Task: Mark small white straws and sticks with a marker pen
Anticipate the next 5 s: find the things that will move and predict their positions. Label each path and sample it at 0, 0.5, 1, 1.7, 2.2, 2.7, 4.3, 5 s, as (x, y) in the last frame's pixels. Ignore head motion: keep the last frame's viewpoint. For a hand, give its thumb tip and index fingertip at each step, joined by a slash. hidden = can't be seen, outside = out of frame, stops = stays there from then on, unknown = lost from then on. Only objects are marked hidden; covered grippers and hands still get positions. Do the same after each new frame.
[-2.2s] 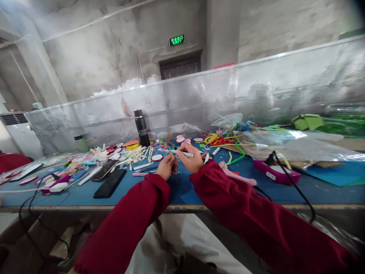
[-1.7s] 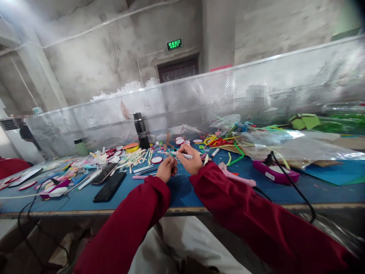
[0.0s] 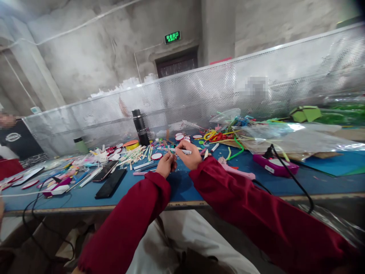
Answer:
left hand: (176, 151)/(175, 159) (177, 151)/(175, 158) (177, 151)/(175, 159) (176, 151)/(175, 158) (176, 151)/(175, 158) (177, 151)/(175, 158) (176, 151)/(176, 159) (172, 144)/(175, 154)
right hand: (177, 149)/(178, 152) (177, 149)/(179, 152) (176, 150)/(177, 152) (176, 150)/(178, 152) (177, 149)/(179, 151) (176, 149)/(178, 151) (175, 150)/(177, 152) (174, 152)/(171, 148)

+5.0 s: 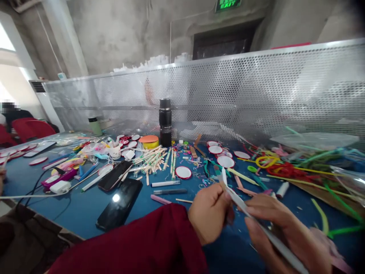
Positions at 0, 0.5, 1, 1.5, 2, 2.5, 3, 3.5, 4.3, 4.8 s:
white marker pen with teal tip: (259, 227) (251, 208) (245, 193) (241, 182) (248, 180) (235, 186) (232, 183) stops
small thin stick: (222, 183) (213, 190) (223, 199) (198, 168) (206, 170) (207, 175) stops
left hand: (235, 189)/(234, 205) (222, 195)/(224, 210) (237, 205)/(230, 214) (209, 173)/(209, 177) (221, 176)/(215, 183) (218, 177)/(211, 184) (214, 175)/(210, 183) stops

